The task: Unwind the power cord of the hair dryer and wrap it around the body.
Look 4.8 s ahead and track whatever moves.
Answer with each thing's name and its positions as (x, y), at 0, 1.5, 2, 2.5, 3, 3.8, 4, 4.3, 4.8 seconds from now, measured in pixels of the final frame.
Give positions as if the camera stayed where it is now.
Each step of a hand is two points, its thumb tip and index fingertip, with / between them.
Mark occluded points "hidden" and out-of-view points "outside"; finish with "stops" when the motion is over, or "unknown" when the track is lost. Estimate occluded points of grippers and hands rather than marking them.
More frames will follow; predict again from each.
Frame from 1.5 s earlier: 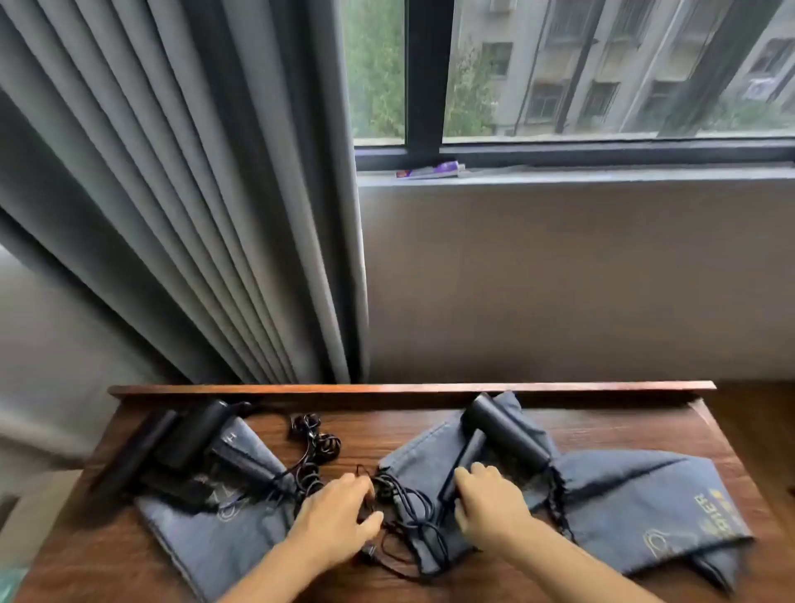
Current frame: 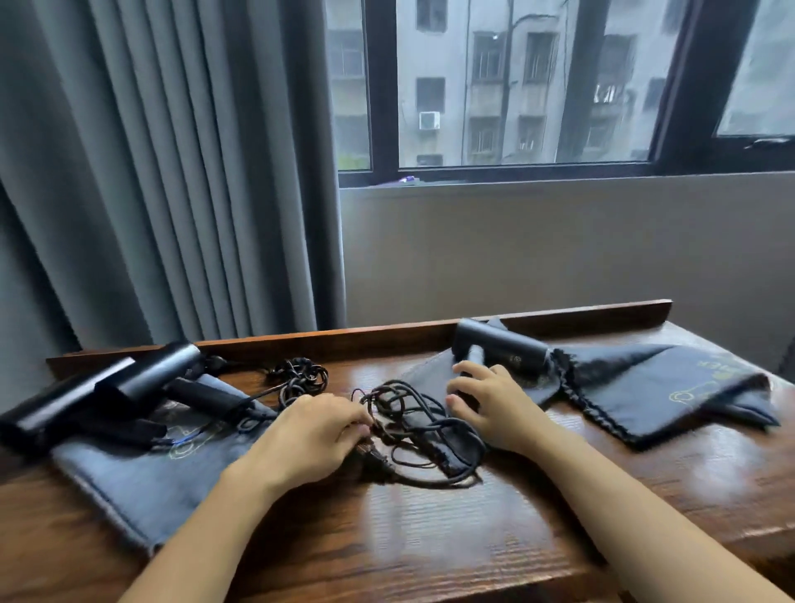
black hair dryer power cord: (416, 433) (402, 427) (432, 402) (446, 392) (462, 413) (421, 394) (418, 397) (413, 398) (415, 404)
black hair dryer: (493, 352) (485, 352) (488, 346) (488, 348) (489, 347) (481, 344) stops
left hand: (363, 426)/(373, 420) (377, 471)/(371, 445) (400, 425)/(393, 415) (440, 411)/(433, 412) (446, 410)/(446, 394) (427, 419)/(430, 388) (416, 403)/(427, 378) (407, 413)/(429, 375) (411, 400)/(406, 391)
right hand: (447, 400)/(448, 405) (465, 436)/(454, 447) (484, 394)/(484, 393) (464, 403)/(456, 407) (477, 394)/(473, 408) (453, 321)/(441, 329) (435, 359)/(423, 351) (431, 386)/(424, 348) (430, 365)/(421, 360)

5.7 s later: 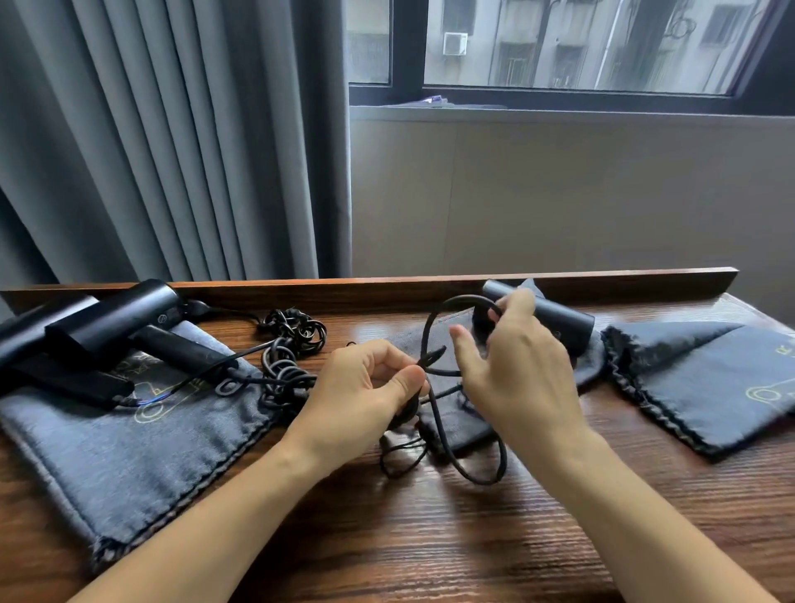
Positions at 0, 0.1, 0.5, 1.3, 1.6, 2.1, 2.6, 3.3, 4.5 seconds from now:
black hair dryer power cord: (431, 379) (432, 380) (425, 364) (421, 361) (415, 384) (415, 393) (417, 390) (420, 390) (440, 389)
left hand: (419, 372)/(419, 376) (418, 368)/(418, 376) (412, 365)/(413, 372) (403, 343)/(403, 355) (392, 338)/(388, 357) (401, 344)/(393, 358) (393, 342)/(384, 361) (418, 356)/(413, 362) (439, 406)/(429, 404)
right hand: (459, 325)/(498, 316) (473, 345)/(513, 322) (409, 371)/(421, 373) (419, 369)/(410, 381) (440, 333)/(440, 379) (491, 313)/(435, 333) (505, 341)/(478, 371) (493, 248)/(464, 308) (436, 362)/(436, 376)

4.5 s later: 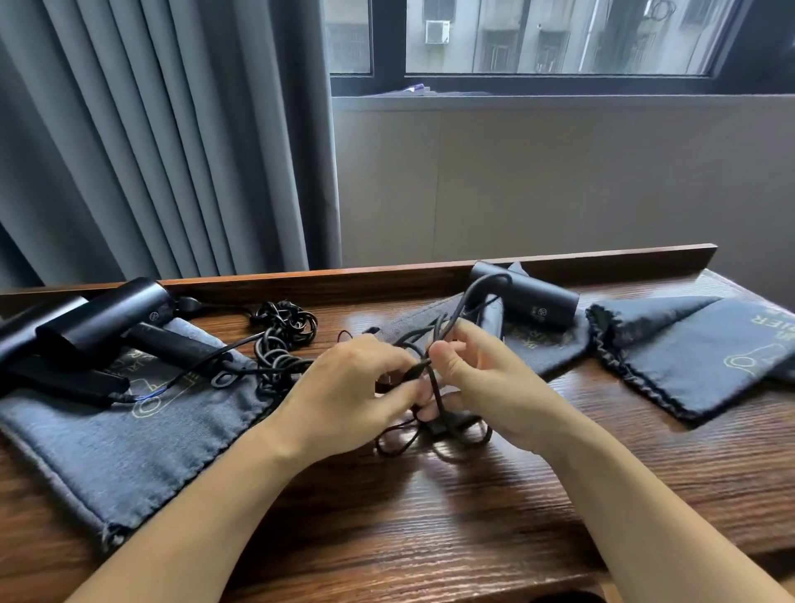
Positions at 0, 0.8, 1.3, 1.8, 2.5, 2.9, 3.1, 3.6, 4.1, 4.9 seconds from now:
black hair dryer power cord: (431, 369) (431, 371) (422, 364) (430, 369) (431, 357) (429, 358) (437, 355) (415, 346) (410, 316) (413, 366)
left hand: (430, 385)/(421, 384) (407, 356)/(396, 358) (367, 346)/(379, 344) (414, 349)/(395, 355) (420, 366)/(368, 381) (383, 374)/(389, 361) (440, 403)/(419, 383) (318, 275)/(343, 300) (339, 289)/(356, 324) (405, 324)/(405, 342)
right hand: (426, 344)/(427, 358) (433, 324)/(436, 329) (440, 325)/(443, 325) (431, 326)/(432, 332) (437, 320)/(431, 320) (448, 319)/(446, 330) (445, 317)/(446, 327) (453, 321)/(448, 329) (453, 326)/(449, 338) (418, 312)/(414, 300)

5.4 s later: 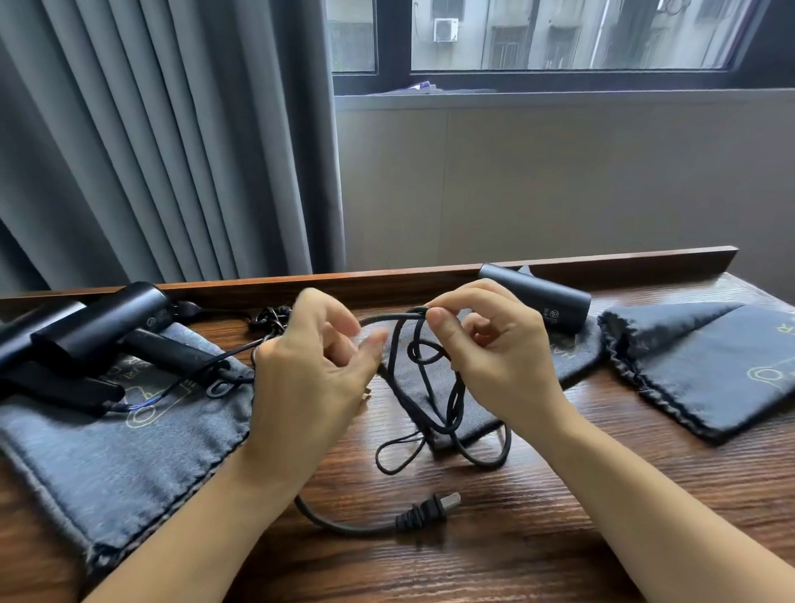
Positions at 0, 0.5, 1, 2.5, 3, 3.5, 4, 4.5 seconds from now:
black hair dryer power cord: (420, 367) (414, 390) (434, 395) (464, 371) (459, 364) (459, 365) (457, 361) (447, 356)
left hand: (386, 331)/(358, 327) (397, 335)/(406, 354) (398, 343)/(391, 343) (401, 361)/(403, 367) (392, 363)/(395, 375) (394, 360)/(415, 345) (387, 367)/(418, 364) (382, 356)/(415, 321)
right hand: (433, 312)/(429, 315) (428, 321)/(439, 319) (461, 313)/(469, 326) (532, 262)/(527, 264) (545, 254)/(513, 256) (519, 274)/(491, 267) (479, 270)/(476, 251) (473, 250)/(450, 254)

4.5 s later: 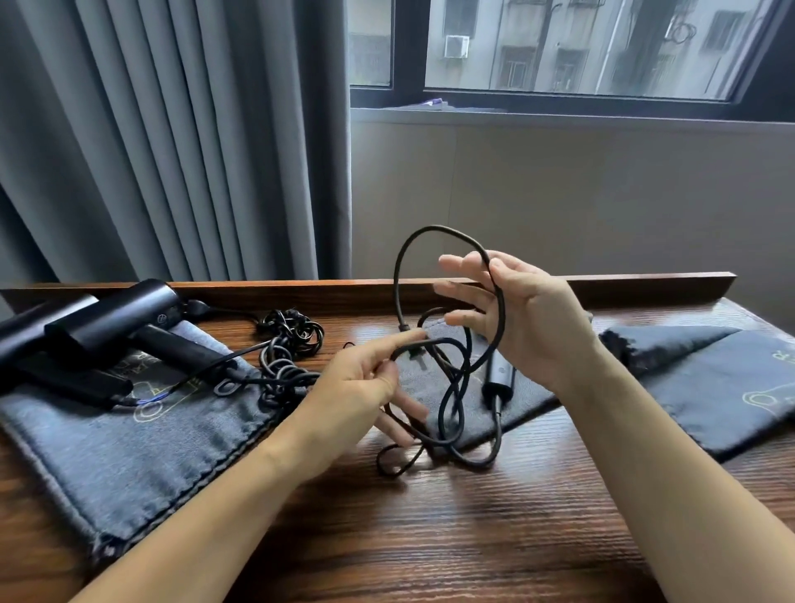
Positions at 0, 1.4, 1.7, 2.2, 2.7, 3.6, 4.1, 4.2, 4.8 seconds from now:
black hair dryer power cord: (453, 367) (434, 382) (431, 392) (419, 385) (419, 382) (412, 411) (409, 423) (411, 417) (407, 423)
left hand: (390, 363)/(423, 331) (377, 327)/(392, 321) (383, 317)/(395, 338) (396, 337)/(395, 342) (402, 349)/(407, 353) (359, 261)/(398, 280) (400, 344)/(408, 347) (378, 341)/(388, 352) (394, 318)/(418, 305)
right hand: (483, 265)/(461, 268) (431, 349)/(413, 333) (413, 362)/(426, 357) (418, 248)/(397, 300) (374, 221)/(383, 274) (417, 362)/(399, 365) (378, 383)/(389, 389) (393, 361)/(397, 377) (392, 355)/(409, 335)

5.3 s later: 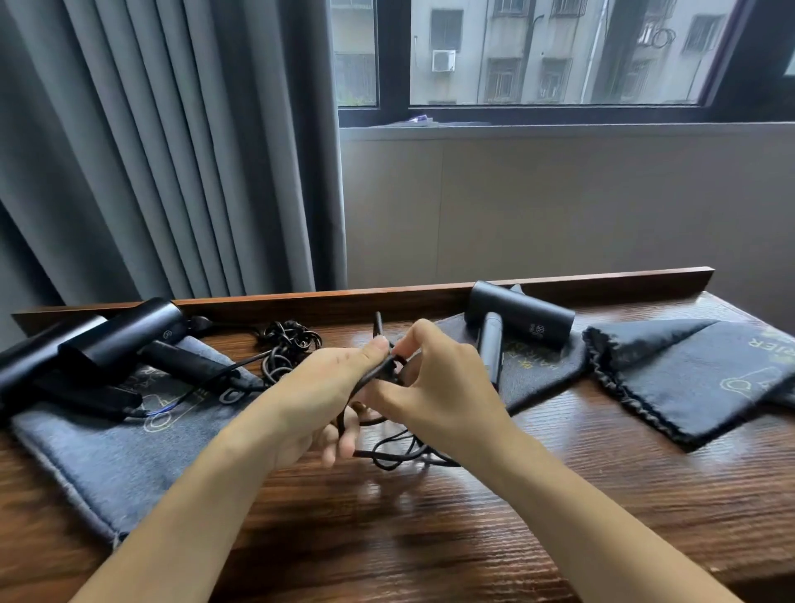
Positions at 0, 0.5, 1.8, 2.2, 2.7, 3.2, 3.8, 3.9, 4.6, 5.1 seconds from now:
black hair dryer power cord: (391, 429) (377, 398) (407, 393) (409, 389) (399, 396) (399, 399) (401, 401) (405, 404) (406, 402) (434, 379)
left hand: (389, 337)/(401, 382) (328, 314)/(342, 331) (340, 324)/(356, 345) (371, 332)/(380, 357) (385, 329)/(405, 353) (384, 334)/(385, 361) (390, 337)/(411, 356) (400, 342)/(419, 361) (387, 342)/(386, 365) (360, 333)/(361, 359)
right hand: (360, 387)/(403, 366) (423, 340)/(420, 355) (438, 378)/(422, 367) (433, 360)/(434, 331) (417, 385)/(400, 375) (415, 385)/(395, 343) (398, 378)/(384, 332) (394, 382)/(392, 337) (415, 350)/(433, 360) (632, 222)/(608, 254)

